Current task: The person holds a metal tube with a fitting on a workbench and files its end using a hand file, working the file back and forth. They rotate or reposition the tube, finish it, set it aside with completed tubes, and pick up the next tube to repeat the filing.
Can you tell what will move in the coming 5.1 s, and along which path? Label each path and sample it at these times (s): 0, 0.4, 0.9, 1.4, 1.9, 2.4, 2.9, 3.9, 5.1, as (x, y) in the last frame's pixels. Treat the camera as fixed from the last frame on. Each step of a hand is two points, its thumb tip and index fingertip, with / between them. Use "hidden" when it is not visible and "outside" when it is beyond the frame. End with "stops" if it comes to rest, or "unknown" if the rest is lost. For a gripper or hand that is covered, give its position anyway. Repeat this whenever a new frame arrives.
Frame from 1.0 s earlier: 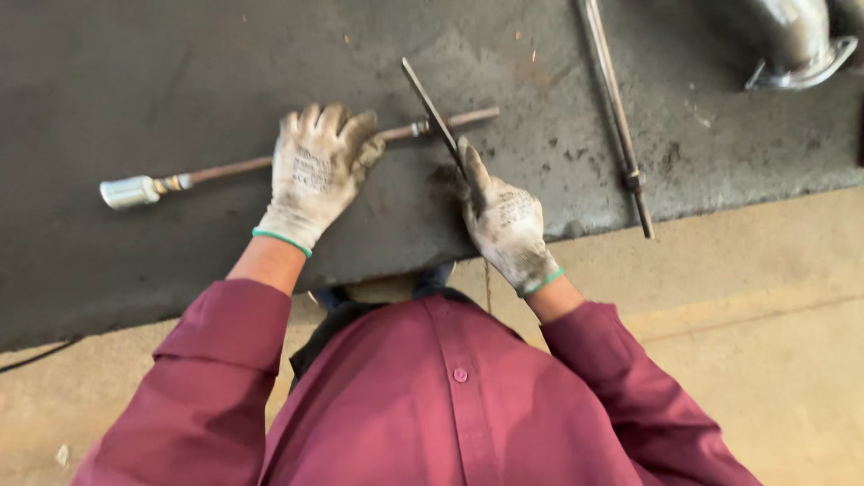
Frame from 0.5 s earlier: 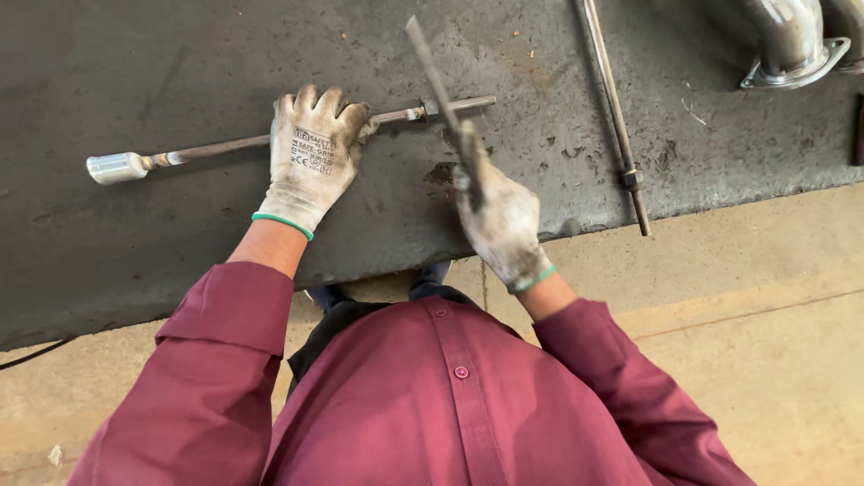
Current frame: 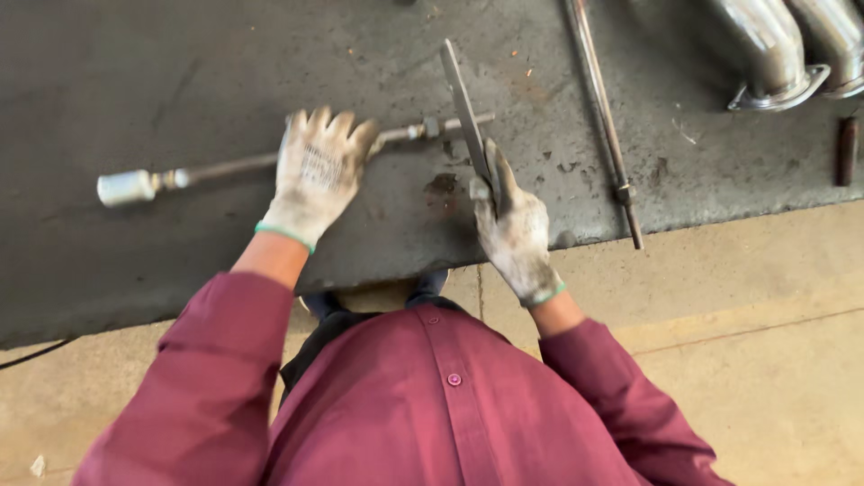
flat steel hand file: (470, 124) (450, 133) (452, 123) (455, 111) (433, 122) (434, 125) (429, 116) (433, 111) (484, 141)
left hand: (357, 162)/(371, 132) (354, 169)/(365, 137) (357, 159)/(369, 126) (360, 154)/(372, 122) (358, 157)/(371, 123) (367, 145)/(370, 122) (364, 151)/(372, 121) (369, 148)/(372, 124) (355, 164)/(365, 131)
right hand: (485, 190)/(495, 139) (469, 201)/(484, 151) (469, 190)/(481, 143) (470, 186)/(483, 132) (465, 199)/(464, 145) (462, 190)/(461, 141) (454, 186)/(454, 136) (453, 178)/(459, 138) (494, 206)/(491, 184)

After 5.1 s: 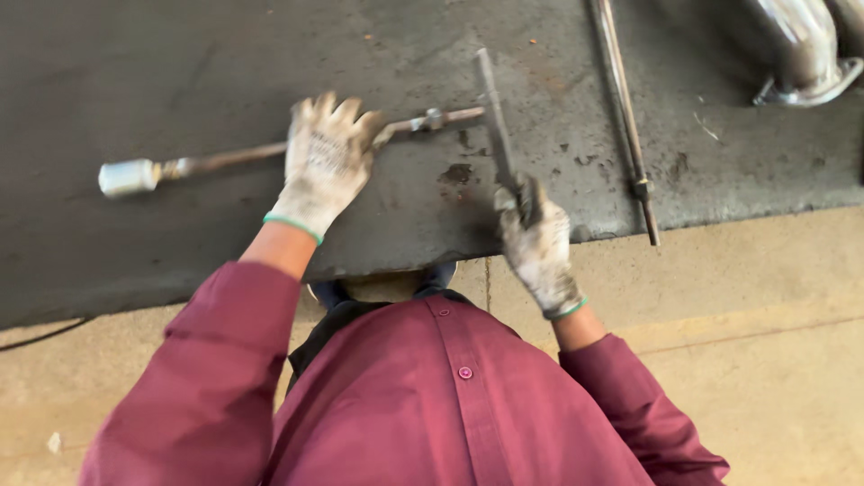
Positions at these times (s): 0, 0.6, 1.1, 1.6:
flat steel hand file: (499, 132) (453, 110) (451, 103) (452, 118)
left hand: (368, 154)/(379, 120) (369, 145)/(380, 119) (375, 141)/(382, 118) (388, 140)/(390, 102)
right hand: (508, 199)/(505, 177) (473, 178)/(480, 126) (467, 178)/(481, 130) (469, 175)/(476, 138)

